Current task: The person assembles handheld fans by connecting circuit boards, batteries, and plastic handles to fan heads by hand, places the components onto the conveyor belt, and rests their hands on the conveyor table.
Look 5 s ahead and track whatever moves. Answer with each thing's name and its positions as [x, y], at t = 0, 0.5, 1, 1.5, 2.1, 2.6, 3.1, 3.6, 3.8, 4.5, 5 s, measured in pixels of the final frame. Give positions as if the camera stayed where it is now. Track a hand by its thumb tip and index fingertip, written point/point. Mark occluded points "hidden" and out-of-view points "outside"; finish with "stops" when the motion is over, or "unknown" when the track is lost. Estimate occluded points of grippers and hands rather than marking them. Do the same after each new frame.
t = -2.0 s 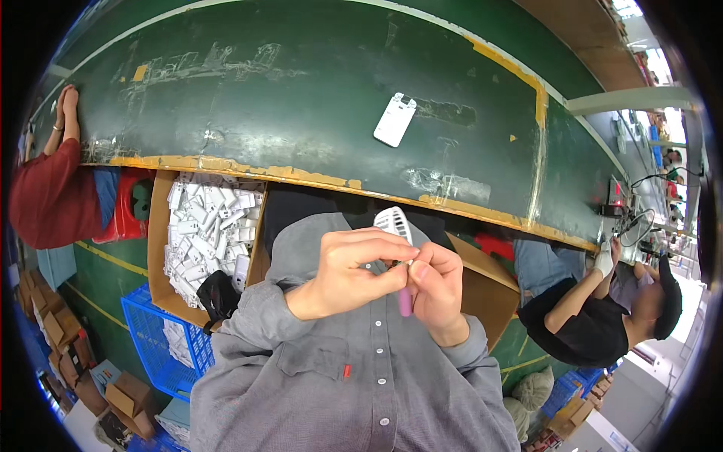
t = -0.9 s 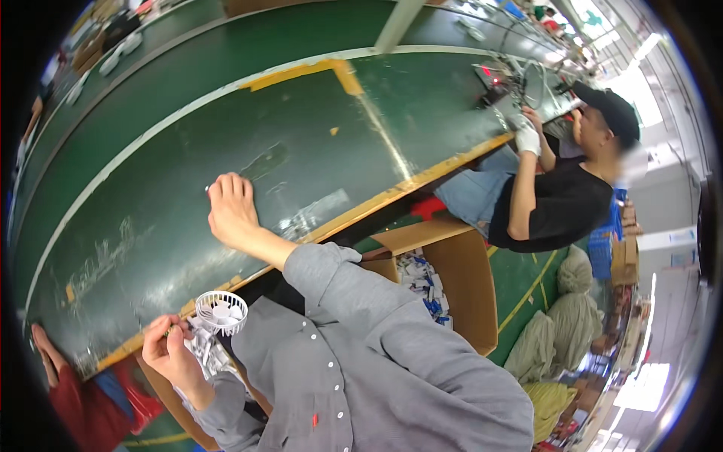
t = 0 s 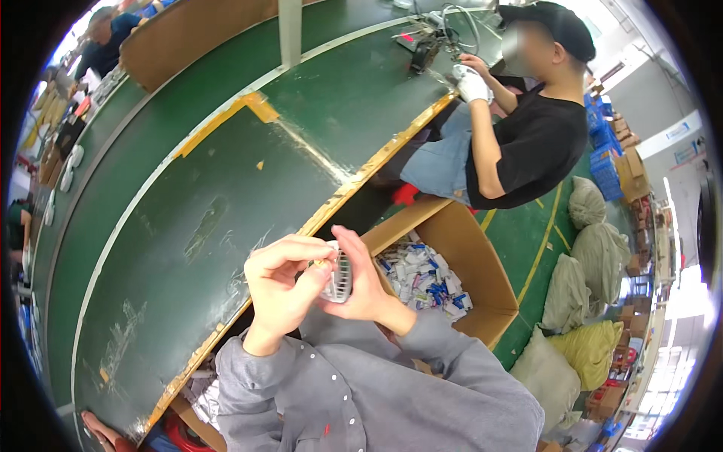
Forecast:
white round fan head: [336, 277] [333, 157] [380, 85] [380, 85] [380, 85] [380, 85] [380, 85] [380, 85] [380, 85] [380, 85] hidden
left hand: [319, 263]/[323, 248] [183, 245]/[169, 225] [124, 266]/[115, 267] [132, 262]/[117, 263] [154, 263]/[134, 252] [303, 308]/[283, 286] [274, 300]/[266, 293] [293, 296]/[302, 310] [278, 297]/[280, 298] [269, 310]/[270, 311] [323, 316]/[321, 308]
right hand: [319, 298]/[341, 234] [326, 175]/[345, 134] [292, 143]/[301, 118] [283, 149]/[291, 126] [273, 162]/[284, 128] [273, 169]/[268, 155] [388, 263]/[388, 257] [294, 160]/[297, 145] [288, 147]/[292, 128] stops

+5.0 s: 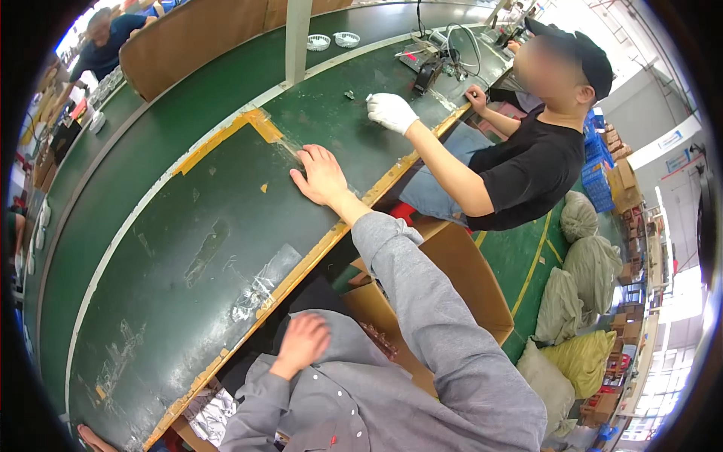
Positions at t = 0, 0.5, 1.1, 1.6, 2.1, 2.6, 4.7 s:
left hand: [326, 338]/[325, 330] [347, 344]/[335, 344] [232, 386]/[217, 384] [229, 393]/[235, 385] [238, 391]/[236, 392] [238, 396]/[240, 394] [248, 381]/[243, 380]

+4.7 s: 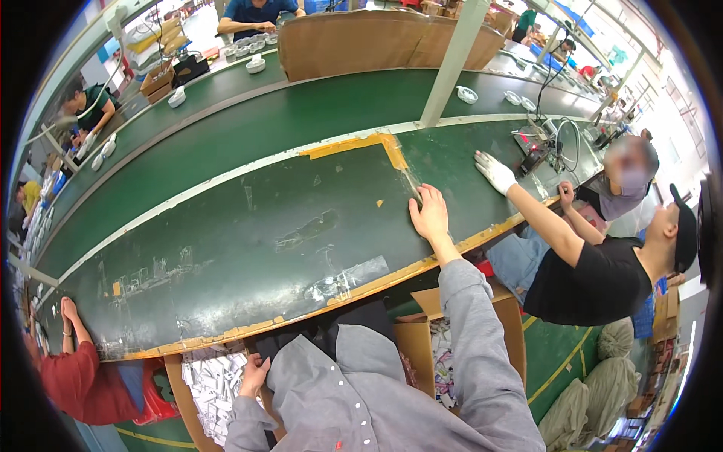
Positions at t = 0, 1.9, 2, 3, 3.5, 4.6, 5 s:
left hand: [267, 358]/[262, 355] [269, 361]/[267, 363] [262, 362]/[260, 363] [257, 364]/[260, 360] [255, 359]/[256, 359] [261, 366]/[262, 362] [274, 362]/[274, 367]

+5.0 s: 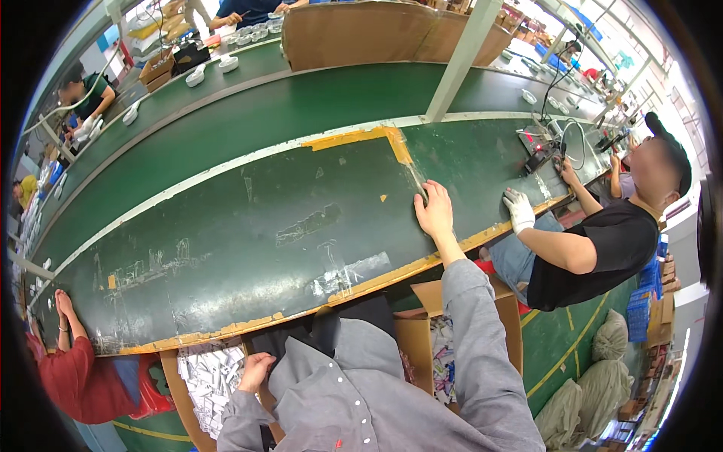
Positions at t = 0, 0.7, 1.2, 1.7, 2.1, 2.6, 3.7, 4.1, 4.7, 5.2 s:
left hand: [271, 358]/[271, 362] [282, 346]/[278, 335] [257, 352]/[245, 339] [271, 340]/[255, 331] [258, 328]/[249, 321] [295, 334]/[281, 321] [303, 355]/[286, 336] [316, 365]/[312, 345] [305, 359]/[295, 342] [276, 361]/[258, 343]

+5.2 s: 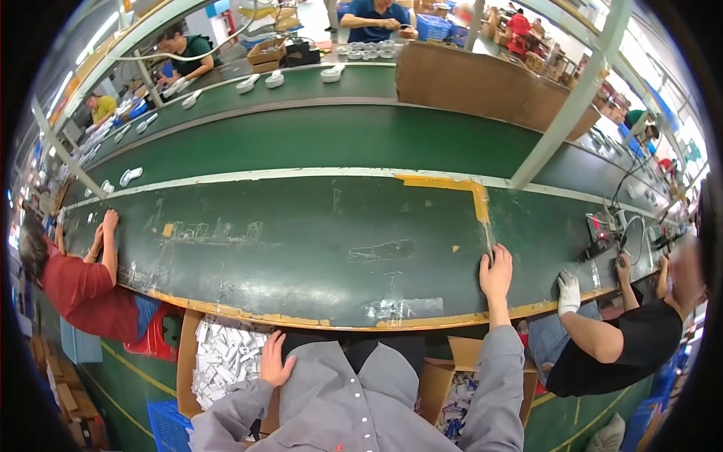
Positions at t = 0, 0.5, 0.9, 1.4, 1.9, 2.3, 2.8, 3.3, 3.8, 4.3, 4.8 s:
left hand: [299, 361]/[290, 339] [327, 382]/[313, 351] [336, 372]/[331, 348] [367, 387]/[368, 370] [321, 198]/[316, 188] [326, 207]/[315, 191] [326, 208]/[316, 192] [325, 208]/[314, 191] [405, 251]/[412, 224] [446, 218]/[449, 193] [458, 250]/[470, 226]
right hand: [487, 256]/[495, 246] [485, 256]/[493, 246] [487, 258]/[496, 248] [484, 255]/[496, 245] [489, 254]/[499, 247] [495, 253]/[503, 249] [494, 252]/[502, 250] [493, 251]/[504, 250] [509, 253]/[517, 250] [503, 260]/[512, 256] [504, 261]/[514, 256]

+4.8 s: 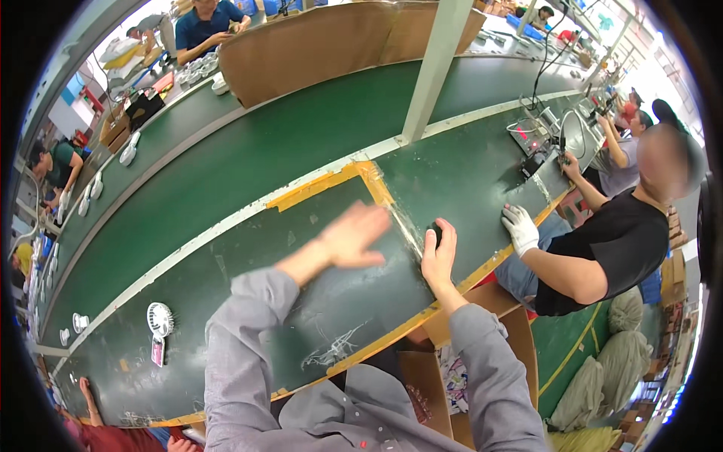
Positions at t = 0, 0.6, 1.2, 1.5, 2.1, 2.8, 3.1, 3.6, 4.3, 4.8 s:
white round fan head: [159, 318] [159, 318] [191, 306] [302, 266] [324, 304] [358, 345] [412, 425] [348, 389] [365, 410] [378, 425]
white fan handle with pink battery: [158, 351] [158, 351] [247, 344] [328, 328] [383, 364] [428, 400] [433, 415] [422, 414] [419, 428] outside
left hand: [375, 246]/[378, 211] [320, 302]/[324, 287] [213, 314]/[169, 291] [318, 276]/[294, 246] [350, 314]/[324, 277] [385, 346]/[341, 313] [412, 393]/[423, 385] [402, 397]/[402, 393] [396, 410]/[394, 406] [404, 448]/[407, 445]
right hand: [432, 234]/[442, 221] [436, 222]/[444, 213] [374, 291]/[384, 266] [335, 313]/[356, 270] [397, 317]/[377, 344] [445, 364]/[426, 375] [431, 381]/[431, 399] [416, 381]/[421, 394] [412, 403]/[415, 412] [423, 447]/outside

